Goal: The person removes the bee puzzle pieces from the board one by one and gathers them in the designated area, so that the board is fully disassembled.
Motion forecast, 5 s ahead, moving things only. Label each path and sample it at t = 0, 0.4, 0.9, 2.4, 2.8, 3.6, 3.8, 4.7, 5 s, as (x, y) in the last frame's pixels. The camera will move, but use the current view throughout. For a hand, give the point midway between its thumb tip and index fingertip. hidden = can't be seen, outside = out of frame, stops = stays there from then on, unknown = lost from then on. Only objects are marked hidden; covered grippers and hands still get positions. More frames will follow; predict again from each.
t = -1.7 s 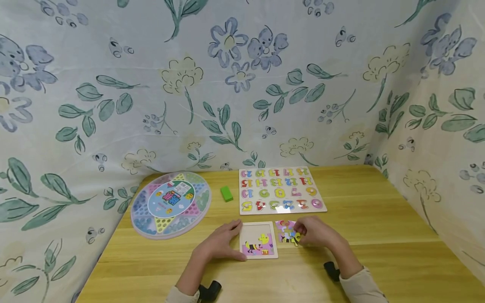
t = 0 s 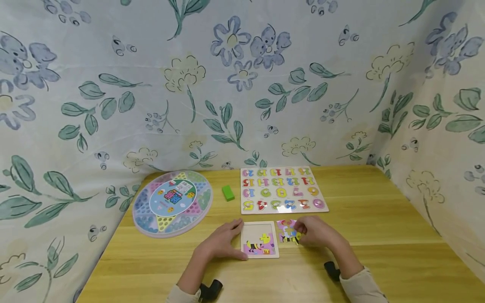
bee puzzle piece with yellow face: (268, 239) (268, 239) (268, 239) (267, 239) (267, 238) (267, 238) (269, 237) (283, 236) (290, 235)
right hand: (303, 238) (292, 236) (278, 238) (272, 242) (272, 242) (273, 241) (275, 239) (290, 239) (298, 238)

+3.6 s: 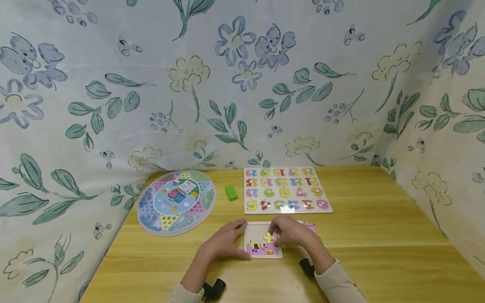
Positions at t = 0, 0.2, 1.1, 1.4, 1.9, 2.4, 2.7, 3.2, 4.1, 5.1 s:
bee puzzle piece with yellow face: (271, 238) (272, 237) (286, 236) (293, 236) (303, 237) (308, 238) (310, 237) (309, 238) (308, 237) hidden
right hand: (276, 241) (278, 240) (293, 239) (301, 239) (310, 239) (318, 241) (320, 240) (320, 242) (317, 240) (277, 238)

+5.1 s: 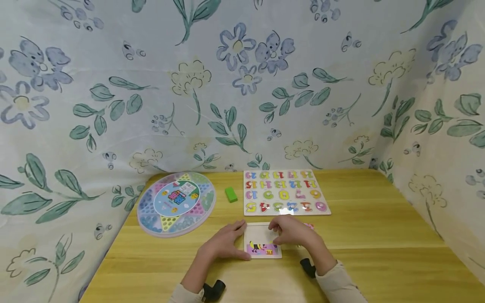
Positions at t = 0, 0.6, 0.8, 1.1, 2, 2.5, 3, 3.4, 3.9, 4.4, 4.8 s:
pink corner puzzle piece with striped bee tail: (253, 248) (253, 248) (253, 248) (252, 248) (252, 247) (252, 247) (256, 246) (263, 246) (274, 246) (285, 246) (288, 250)
right hand: (276, 239) (258, 248) (256, 249) (257, 250) (258, 250) (258, 250) (262, 248) (269, 248) (282, 247) (291, 249) (295, 255)

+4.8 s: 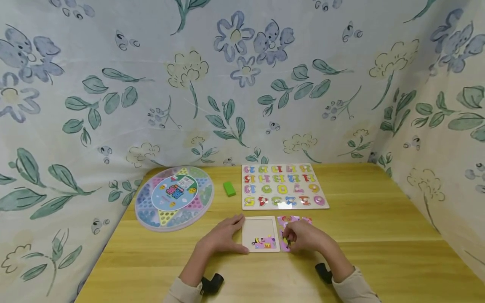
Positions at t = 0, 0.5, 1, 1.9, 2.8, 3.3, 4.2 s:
right hand: (293, 248) (290, 247) (291, 245) (279, 243) (265, 245) stops

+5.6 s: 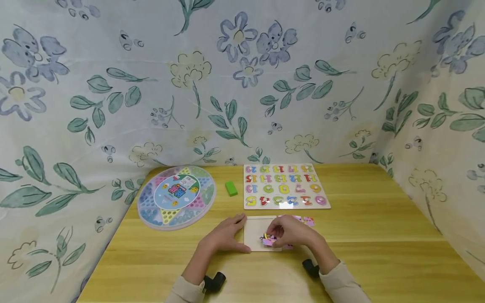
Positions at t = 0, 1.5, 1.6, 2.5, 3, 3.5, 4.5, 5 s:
pink edge puzzle piece with bee belly and legs: (268, 241) (301, 245) stops
right hand: (274, 243) (307, 247) (307, 247) (306, 247) (302, 246) (281, 241) (276, 245) (277, 244)

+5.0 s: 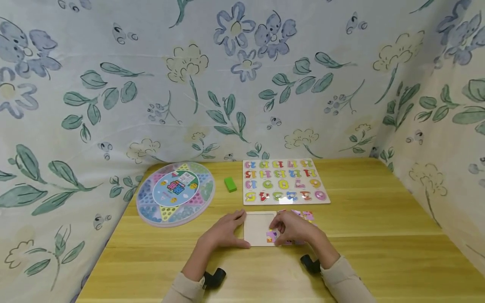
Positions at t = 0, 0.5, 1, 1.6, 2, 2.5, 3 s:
pink corner puzzle piece with orange honey pot: (272, 237) (272, 237) (271, 237) (279, 235) (295, 235) (307, 236) (311, 240)
right hand: (276, 239) (276, 240) (276, 239) (286, 236) (299, 236) (312, 237) (320, 241)

